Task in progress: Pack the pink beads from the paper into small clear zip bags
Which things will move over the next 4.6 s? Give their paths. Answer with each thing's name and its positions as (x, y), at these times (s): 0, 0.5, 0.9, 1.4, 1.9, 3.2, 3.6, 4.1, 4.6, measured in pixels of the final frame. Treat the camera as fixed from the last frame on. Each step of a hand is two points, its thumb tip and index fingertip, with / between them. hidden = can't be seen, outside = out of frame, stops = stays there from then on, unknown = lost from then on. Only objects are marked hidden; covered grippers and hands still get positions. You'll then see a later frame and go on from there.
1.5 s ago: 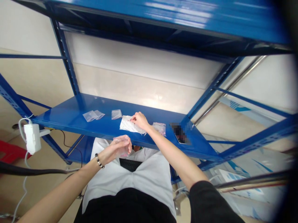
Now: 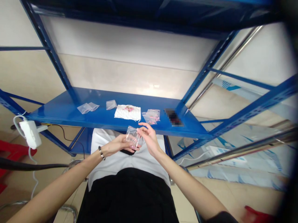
small clear zip bag: (134, 138) (132, 137) (131, 137) (132, 140) (131, 144) (133, 139) (132, 145) (133, 144) (150, 120)
left hand: (135, 144)/(138, 142) (131, 130)/(130, 134) (130, 130)/(129, 135) (132, 133)/(132, 138) (132, 136)/(130, 141) (131, 134)/(130, 138) (131, 140)/(128, 144) (131, 141)/(126, 146) (127, 130)/(126, 135)
right hand: (138, 129)/(138, 126) (137, 130)/(137, 128) (136, 130)/(135, 128) (133, 133)/(133, 136) (133, 137)/(133, 140) (138, 133)/(138, 136) (131, 139)/(134, 142) (138, 140)/(139, 141) (157, 115)/(158, 120)

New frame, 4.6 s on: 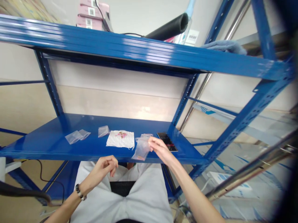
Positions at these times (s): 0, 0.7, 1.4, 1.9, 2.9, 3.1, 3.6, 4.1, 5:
small clear zip bag: (142, 149) (146, 140) stops
small clear zip bag: (103, 131) (103, 131) (103, 129) (108, 138) (121, 166) (120, 171) (119, 172) (119, 174) hidden
left hand: (118, 162)/(117, 168) (118, 159)/(110, 169) (121, 160)/(110, 165) (111, 154)/(105, 144) (120, 166)/(126, 157) (122, 170)/(128, 167) (122, 172)/(125, 170) (121, 174)/(121, 172) (123, 180)/(125, 180)
right hand: (149, 142)/(150, 147) (147, 126)/(147, 124) (107, 127)/(107, 129) (115, 141)/(115, 142) (124, 167)/(121, 165) (123, 169)/(119, 169) (123, 167)/(120, 168) (121, 174)/(115, 174) (119, 189)/(118, 191)

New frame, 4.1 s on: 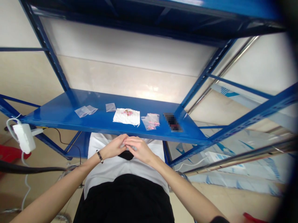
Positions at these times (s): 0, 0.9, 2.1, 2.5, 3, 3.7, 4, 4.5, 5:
small clear zip bag: (125, 146) hidden (113, 143) (115, 144) (116, 145) (117, 143) (116, 140) (116, 143) (117, 146)
left hand: (127, 146)/(127, 145) (129, 151)/(131, 151) (124, 135)/(119, 137) (127, 138)/(122, 139) (128, 139)/(124, 140) (127, 136)/(125, 137) (126, 132)/(124, 135) (126, 136)/(124, 138) (129, 143)/(125, 145)
right hand: (127, 146)/(122, 145) (126, 157)/(124, 158) (132, 112)/(131, 112) (133, 112)/(132, 112) (126, 116)/(126, 117) (136, 110)/(134, 111) (134, 111)/(134, 112) (136, 110)/(135, 111) (121, 137)/(123, 138)

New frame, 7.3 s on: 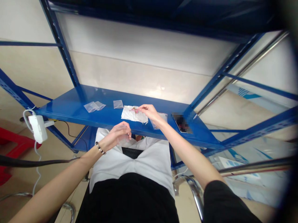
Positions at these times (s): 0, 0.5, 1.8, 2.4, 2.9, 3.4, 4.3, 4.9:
small clear zip bag: (124, 137) (122, 140) (124, 142) (122, 144) (123, 140) (122, 136) (125, 139) (125, 139)
left hand: (130, 131)/(129, 129) (130, 136)/(130, 134) (130, 134)/(131, 135) (131, 139)/(131, 139) (132, 133)/(132, 134) (127, 126)/(129, 127) (134, 137)/(132, 136) (136, 139)/(133, 137)
right hand: (139, 109)/(137, 110) (141, 109)/(139, 109) (127, 125)/(125, 126) (124, 131)/(122, 134) (143, 108)/(141, 110) (137, 112)/(137, 113) (135, 114)/(134, 115) unknown

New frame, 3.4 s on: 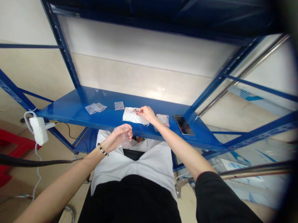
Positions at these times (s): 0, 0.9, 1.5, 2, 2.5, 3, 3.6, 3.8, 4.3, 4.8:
small clear zip bag: (124, 139) (127, 141) (128, 141) (132, 147) (137, 154) (137, 142) (133, 136) (133, 137) (137, 144) (139, 145)
left hand: (130, 129)/(131, 129) (136, 140)/(134, 138) (138, 142)/(136, 139) (140, 153)/(139, 149) (142, 159)/(147, 152) (143, 153)/(145, 146) (141, 148)/(140, 138) (141, 151)/(141, 139) (138, 139)/(138, 142) (136, 137)/(134, 144)

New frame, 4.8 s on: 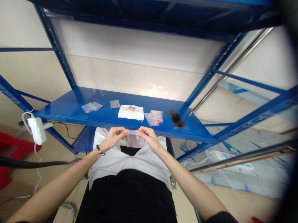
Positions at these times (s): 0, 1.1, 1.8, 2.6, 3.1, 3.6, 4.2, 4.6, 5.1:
small clear zip bag: (133, 138) (134, 141) (131, 143) (144, 126) (157, 117) stops
small clear zip bag: (115, 104) (115, 104) (115, 104) (115, 104) (115, 104) (115, 104) (114, 96) (132, 134) (132, 141)
left hand: (129, 130)/(128, 138) (132, 133)/(131, 137) (131, 133)/(129, 139) (131, 130)/(131, 135) (134, 135)/(135, 139) (135, 143)/(135, 146) (126, 129)/(128, 131) (131, 139)/(131, 121) (130, 139)/(137, 135)
right hand: (137, 131)/(138, 136) (135, 133)/(137, 137) (135, 133)/(135, 136) (149, 117)/(148, 120) (160, 107)/(162, 102) (123, 106)/(121, 100) (119, 98)/(118, 97) (139, 132)/(143, 128) (135, 138)/(133, 138)

